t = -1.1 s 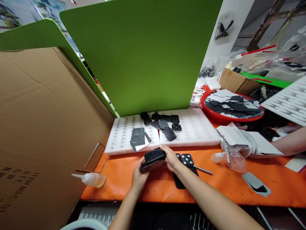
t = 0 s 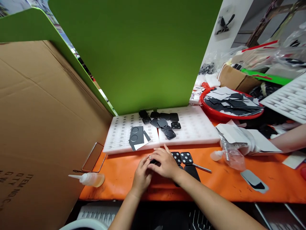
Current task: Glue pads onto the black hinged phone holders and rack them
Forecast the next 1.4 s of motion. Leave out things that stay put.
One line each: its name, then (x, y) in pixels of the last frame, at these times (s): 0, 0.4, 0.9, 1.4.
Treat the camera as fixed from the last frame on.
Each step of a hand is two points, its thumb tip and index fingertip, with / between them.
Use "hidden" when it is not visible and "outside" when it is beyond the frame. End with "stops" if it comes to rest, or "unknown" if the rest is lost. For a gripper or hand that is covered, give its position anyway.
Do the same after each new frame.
left hand: (148, 169)/(152, 158) (148, 169)/(150, 159) (149, 171)/(153, 161) (150, 174)/(154, 165)
right hand: (153, 160)/(153, 159) (166, 147)/(163, 149) (166, 153)/(163, 153) (158, 156)/(157, 152)

